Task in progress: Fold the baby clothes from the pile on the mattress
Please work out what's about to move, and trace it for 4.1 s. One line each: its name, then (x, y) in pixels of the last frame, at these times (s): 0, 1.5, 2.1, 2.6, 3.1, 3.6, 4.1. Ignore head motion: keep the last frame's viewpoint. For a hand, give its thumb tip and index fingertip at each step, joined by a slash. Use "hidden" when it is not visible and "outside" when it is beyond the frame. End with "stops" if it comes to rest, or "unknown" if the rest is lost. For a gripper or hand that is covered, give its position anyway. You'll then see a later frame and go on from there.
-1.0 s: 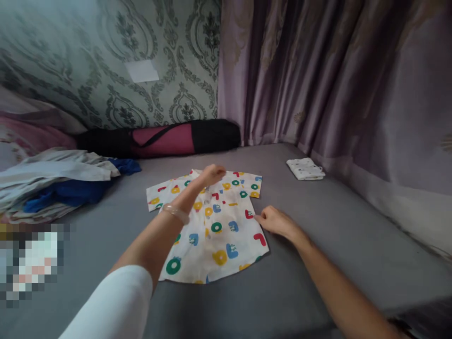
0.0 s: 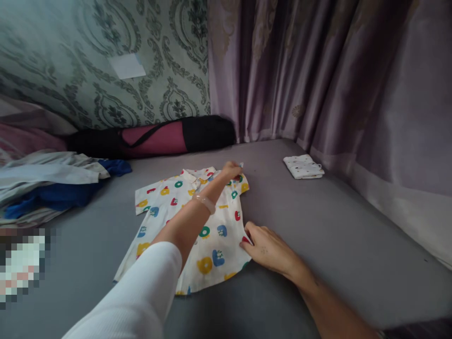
left hand: (242, 172)/(242, 172) (199, 186)/(203, 176) (206, 192)/(205, 182) (185, 180)/(189, 173) (182, 185)/(185, 175) (193, 186)/(198, 179) (197, 189)/(202, 187)
right hand: (244, 243)/(246, 241) (221, 252)/(224, 262) (211, 184)/(216, 173) (202, 185)/(206, 174) (193, 196)/(196, 185) (209, 204)/(211, 191) (207, 233)/(205, 213)

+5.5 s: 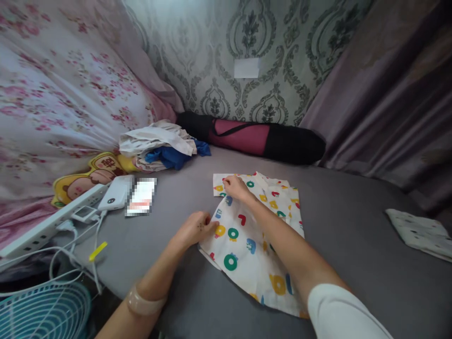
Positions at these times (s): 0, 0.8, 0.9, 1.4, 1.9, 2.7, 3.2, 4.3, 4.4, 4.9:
white baby shirt with colorful letter print: (256, 233) (256, 230) (257, 230) (266, 240) (271, 238) (270, 238) (272, 237) (269, 236) stops
left hand: (217, 223)/(210, 229) (221, 222)/(212, 232) (221, 222)/(211, 233) (238, 238)/(237, 236) (239, 265)/(246, 256) (233, 265)/(246, 268) (231, 273)/(238, 274) (221, 207)/(216, 224) stops
right hand: (226, 183)/(223, 187) (219, 179)/(218, 179) (225, 173)/(223, 175) (260, 175)/(260, 177) (268, 188)/(267, 191) (257, 189)/(256, 179) (251, 189)/(254, 181) (239, 204)/(244, 193) (239, 205)/(244, 193) (227, 233)/(231, 214)

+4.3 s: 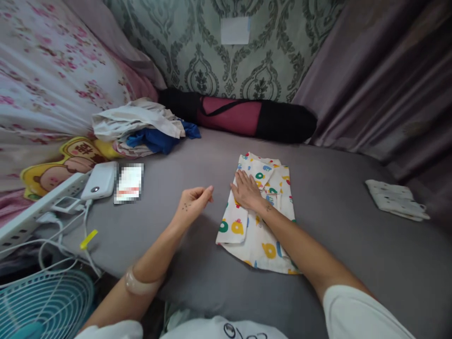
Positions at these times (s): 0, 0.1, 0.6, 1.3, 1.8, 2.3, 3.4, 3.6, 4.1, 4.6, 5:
white baby shirt with colorful letter print: (261, 211) (260, 210) (260, 208) (264, 208) (264, 211) (263, 209) (262, 189) stops
left hand: (214, 186)/(210, 203) (214, 187)/(210, 203) (212, 188)/(210, 202) (227, 201)/(220, 212) (232, 255)/(239, 242) (225, 243)/(235, 245) (242, 183)/(235, 180) (238, 192)/(237, 181) (228, 190)/(234, 182) (261, 214)/(260, 197) (261, 210)/(260, 195)
right hand: (232, 184)/(237, 173) (232, 185)/(237, 174) (221, 211)/(225, 193) (224, 246)/(221, 220) (295, 280)/(286, 253) (299, 275)/(286, 253) (292, 200)/(292, 195) (294, 207)/(295, 198) (295, 208)/(293, 205) (271, 213)/(267, 196) (271, 213)/(266, 195)

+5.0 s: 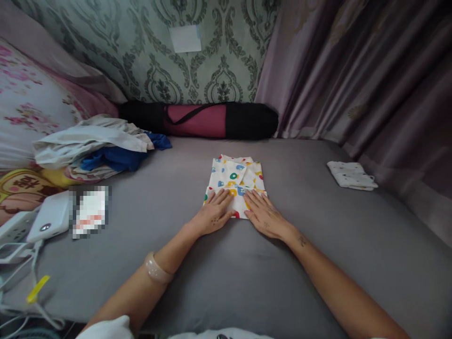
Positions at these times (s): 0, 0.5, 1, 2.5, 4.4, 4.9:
white baby shirt with colorful letter print: (237, 188) (237, 188) (237, 188) (238, 187) (236, 198) (236, 195)
left hand: (235, 210)/(234, 195) (197, 181)/(203, 179) (194, 181)/(201, 180) (225, 211)/(225, 211) (212, 186)/(212, 184) (212, 193)/(209, 182)
right hand: (246, 211)/(240, 194) (231, 208)/(225, 194) (212, 209)/(206, 195) (247, 223)/(243, 201) unknown

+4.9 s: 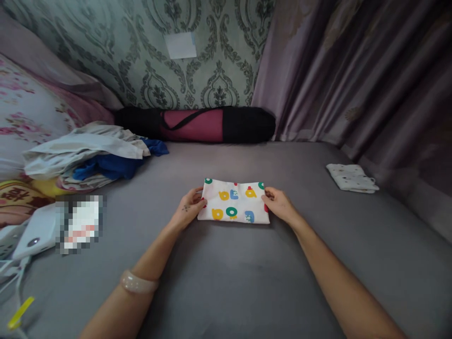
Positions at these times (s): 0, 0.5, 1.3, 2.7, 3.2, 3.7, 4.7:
left hand: (209, 200)/(206, 189) (204, 200)/(206, 188) (227, 199)/(220, 187) (198, 204)/(198, 196) (197, 205)/(199, 197) (196, 204)/(198, 197) (201, 196)/(196, 202)
right hand: (263, 196)/(257, 192) (269, 194)/(264, 187) (232, 201)/(235, 188) (243, 198)/(246, 188) (222, 202)/(225, 189) (207, 197)/(210, 184) (263, 186)/(262, 183)

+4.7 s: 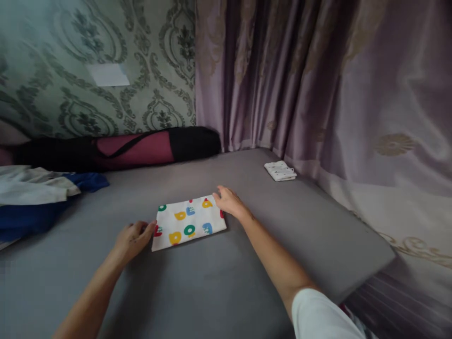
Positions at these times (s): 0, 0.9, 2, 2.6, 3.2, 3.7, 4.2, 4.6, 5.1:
white baby shirt with colorful letter print: (189, 221) (192, 218) (184, 206) (189, 204) (218, 192) (268, 172) (282, 161) (281, 168) (281, 168)
left hand: (155, 222)/(151, 231) (169, 216)/(170, 214) (158, 210)/(168, 199) (160, 209)/(168, 198) (157, 212)/(163, 203) (156, 213)/(163, 202) (153, 212)/(158, 201) stops
right hand: (214, 195)/(214, 192) (214, 209)/(216, 210) (221, 182)/(207, 185) (207, 193)/(201, 188) (235, 179)/(229, 177) (284, 167)/(279, 162) (295, 158)/(290, 154) (294, 162)/(293, 157) (293, 161)/(288, 161)

